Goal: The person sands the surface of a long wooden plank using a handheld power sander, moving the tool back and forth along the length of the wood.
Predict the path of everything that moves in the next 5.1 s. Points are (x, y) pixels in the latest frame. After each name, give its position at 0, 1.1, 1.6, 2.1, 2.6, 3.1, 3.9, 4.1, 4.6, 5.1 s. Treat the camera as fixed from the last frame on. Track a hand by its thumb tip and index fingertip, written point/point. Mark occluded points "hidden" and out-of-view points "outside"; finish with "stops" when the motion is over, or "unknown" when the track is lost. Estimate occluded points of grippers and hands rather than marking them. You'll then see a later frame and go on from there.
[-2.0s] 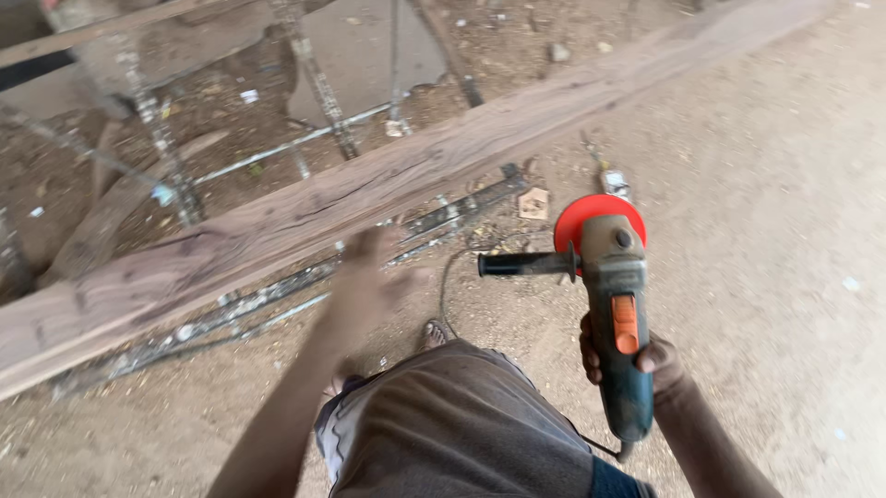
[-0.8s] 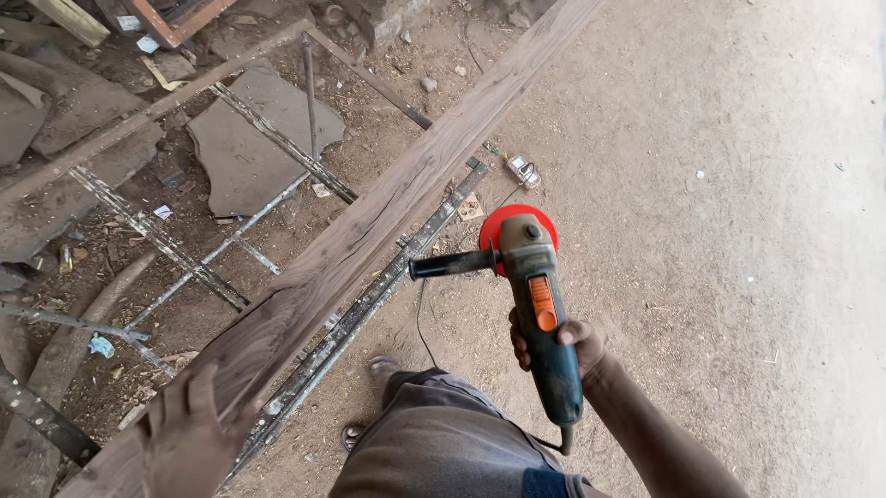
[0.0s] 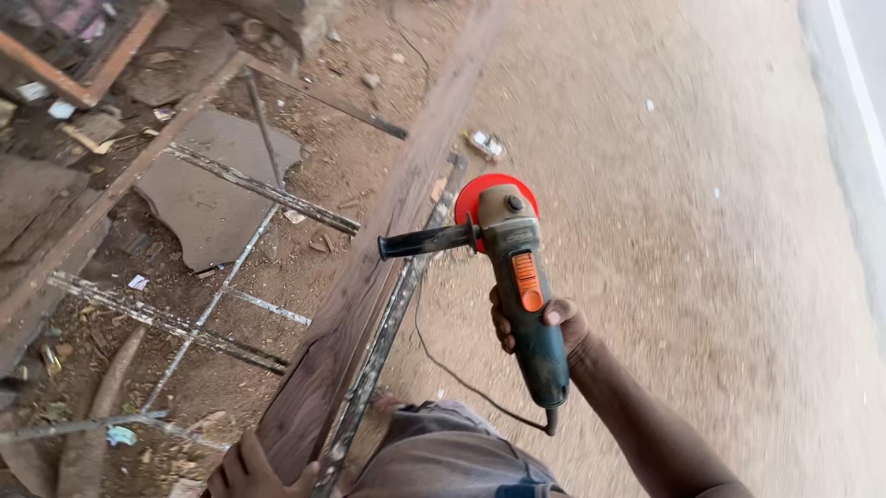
long wooden plank: (353, 311) (356, 275) (352, 243) (347, 213) (319, 220) (319, 220) (420, 167) (430, 161) (469, 129) (472, 95)
left hand: (309, 466)/(242, 431) (292, 480)/(246, 402) unknown
right hand: (551, 319)/(494, 297) outside/(545, 464) outside/(568, 471) outside/(595, 474) (689, 415)/(648, 382) (765, 340)/(717, 322) (729, 147)/(701, 148) (716, 114)/(687, 117) (693, 80)/(670, 89) (663, 51)/(644, 64)

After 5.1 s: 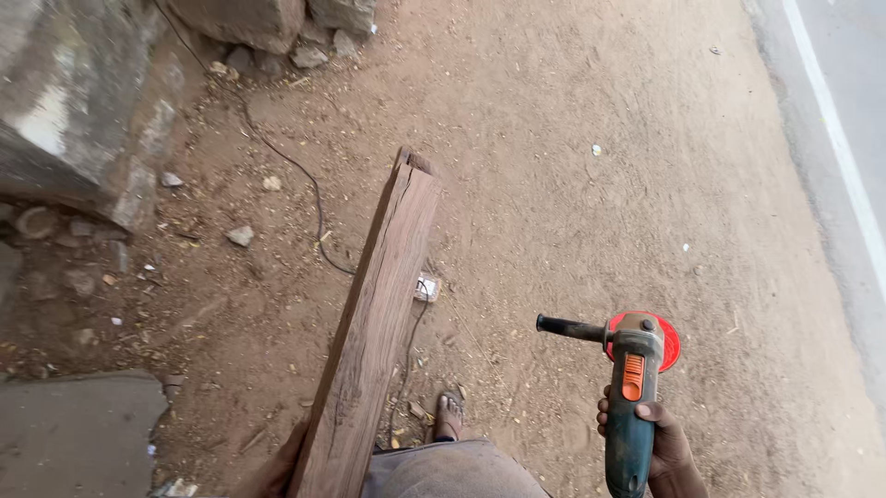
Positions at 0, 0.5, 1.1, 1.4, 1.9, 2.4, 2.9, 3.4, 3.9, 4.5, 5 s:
long wooden plank: (367, 339) (300, 324) (309, 344) (289, 415) (271, 288) (303, 294) (320, 296) (308, 336) outside stops
left hand: (315, 423)/(320, 414) (215, 474)/(228, 406) (259, 420)/(249, 478) (285, 389)/(236, 402) (407, 216)/(368, 158) (365, 168)/(348, 153) (370, 196)/(346, 183) (363, 264)/(341, 244) (387, 421)/(340, 384) outside outside
right hand: (639, 409)/(608, 388) (570, 392)/(543, 374) (599, 379)/(568, 360) (629, 389)/(593, 370) (673, 450)/(636, 425) outside outside (682, 460)/(648, 428) (664, 393)/(630, 378) outside outside

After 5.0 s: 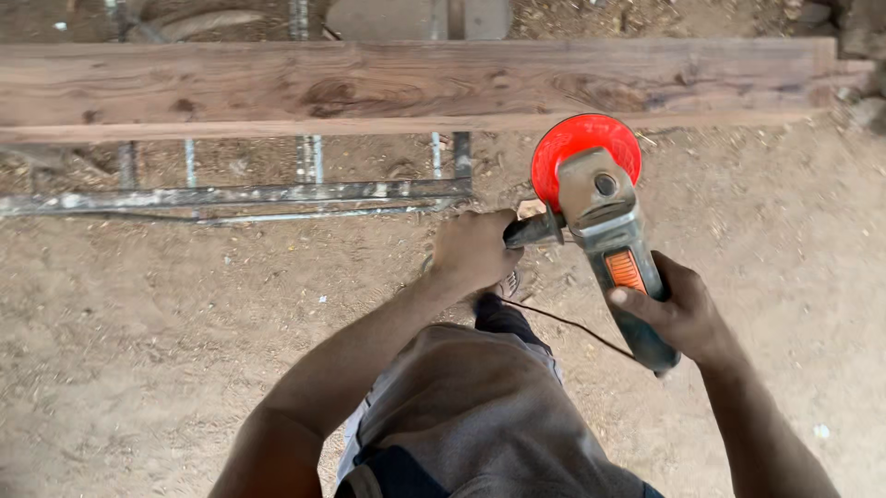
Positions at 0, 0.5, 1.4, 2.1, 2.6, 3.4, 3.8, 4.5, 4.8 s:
left hand: (516, 251)/(510, 234) (510, 184)/(498, 175) (355, 163)/(332, 145) (511, 173)/(506, 153) (699, 155)/(694, 147) (436, 133)/(423, 120) (579, 130)/(569, 114) (804, 107)/(792, 102) (733, 103)/(735, 87)
right hand: (617, 296)/(624, 274) (600, 227)/(625, 179) (466, 136)/(455, 100) (639, 186)/(637, 149) (802, 226)/(803, 195) (555, 135)/(555, 96) (701, 145)/(701, 107) (866, 199)/(873, 179) (815, 184)/(816, 161)

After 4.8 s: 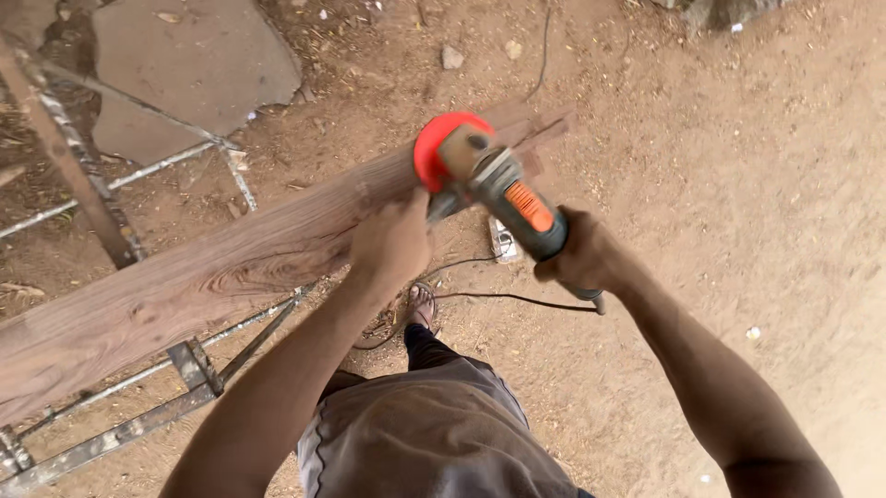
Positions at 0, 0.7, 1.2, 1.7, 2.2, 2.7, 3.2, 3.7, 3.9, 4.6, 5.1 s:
left hand: (427, 225)/(427, 201) (413, 229)/(413, 218) (233, 371)/(215, 338) (363, 324)/(352, 296) (521, 220)/(516, 217) (363, 290)/(357, 276) (100, 409)/(87, 392) outside outside (145, 354)/(139, 338) outside
right hand: (547, 275)/(551, 234) (528, 293)/(534, 255) (354, 359)/(354, 297) (489, 326)/(485, 270) (636, 282)/(636, 243) (496, 301)/(492, 260) (230, 376)/(225, 334) outside outside (306, 360)/(306, 314) (60, 462)/(62, 403)

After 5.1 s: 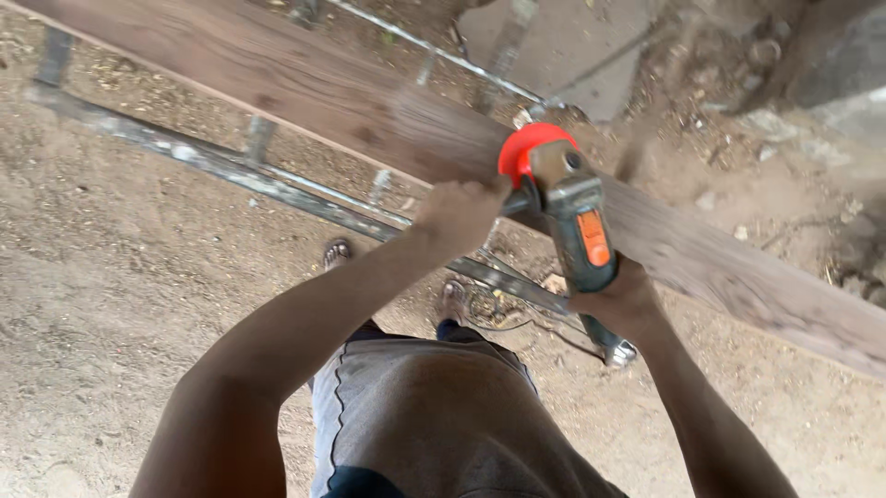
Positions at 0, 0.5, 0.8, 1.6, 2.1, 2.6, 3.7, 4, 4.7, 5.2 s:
left hand: (487, 210)/(489, 190) (160, 80)/(165, 54) (103, 54)/(103, 24) (491, 235)/(492, 223) (270, 191)/(276, 165) (157, 141)/(155, 101) (485, 241)/(483, 228) (377, 200)/(379, 184) outside/(12, 9) (11, 69)/(13, 44)
right hand: (568, 303)/(584, 265) (288, 146)/(308, 110) (219, 115)/(247, 76) (567, 342)/(587, 305) (403, 228)/(418, 173) (285, 201)/(313, 166) (567, 333)/(583, 295) (495, 263)/(509, 218) (166, 37)/outside (163, 55)/(185, 9)

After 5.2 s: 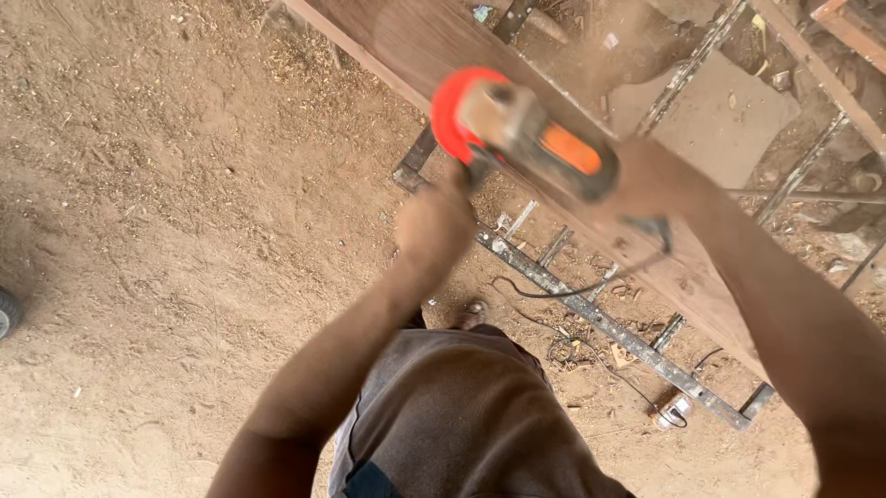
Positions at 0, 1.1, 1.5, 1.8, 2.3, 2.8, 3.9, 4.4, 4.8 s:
left hand: (458, 200)/(455, 175) (587, 228)/(585, 218) (407, 98)/(424, 78) (236, 55)/(239, 23) (492, 176)/(498, 149) (694, 319)/(694, 308) (749, 372)/(756, 368) (651, 300)/(665, 289) (461, 143)/(470, 123)

